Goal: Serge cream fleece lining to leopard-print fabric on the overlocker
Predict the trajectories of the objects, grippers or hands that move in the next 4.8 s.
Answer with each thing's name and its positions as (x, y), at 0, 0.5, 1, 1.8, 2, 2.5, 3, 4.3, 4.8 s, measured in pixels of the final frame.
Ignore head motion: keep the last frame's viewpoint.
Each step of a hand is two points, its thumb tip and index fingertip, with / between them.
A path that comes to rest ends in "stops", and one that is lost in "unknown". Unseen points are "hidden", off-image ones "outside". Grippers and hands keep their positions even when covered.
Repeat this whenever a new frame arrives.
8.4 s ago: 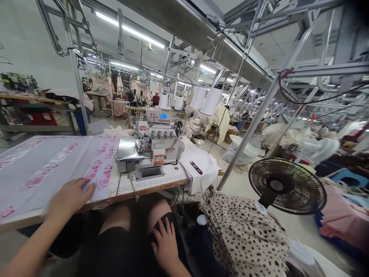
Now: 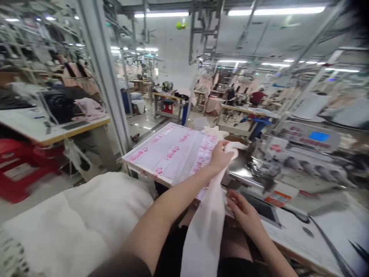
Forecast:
cream fleece lining piece: (208, 219) (203, 209) (204, 207) (208, 214) (210, 212) (206, 208) (208, 207) (225, 206) (225, 206)
right hand: (228, 199)/(227, 191) (226, 204)/(231, 207) (207, 257)/(208, 253) (256, 205)/(260, 185) (260, 191)/(258, 190) (258, 188)/(263, 189) (248, 195)/(245, 194) unknown

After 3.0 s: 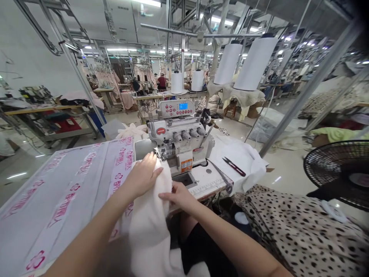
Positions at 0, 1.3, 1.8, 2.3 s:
cream fleece lining piece: (150, 223) (165, 203) stops
leopard-print fabric piece: (300, 229) (313, 236) (317, 241) outside
right hand: (159, 196)/(162, 191) (343, 245)/(350, 243) outside (293, 235)/(283, 233)

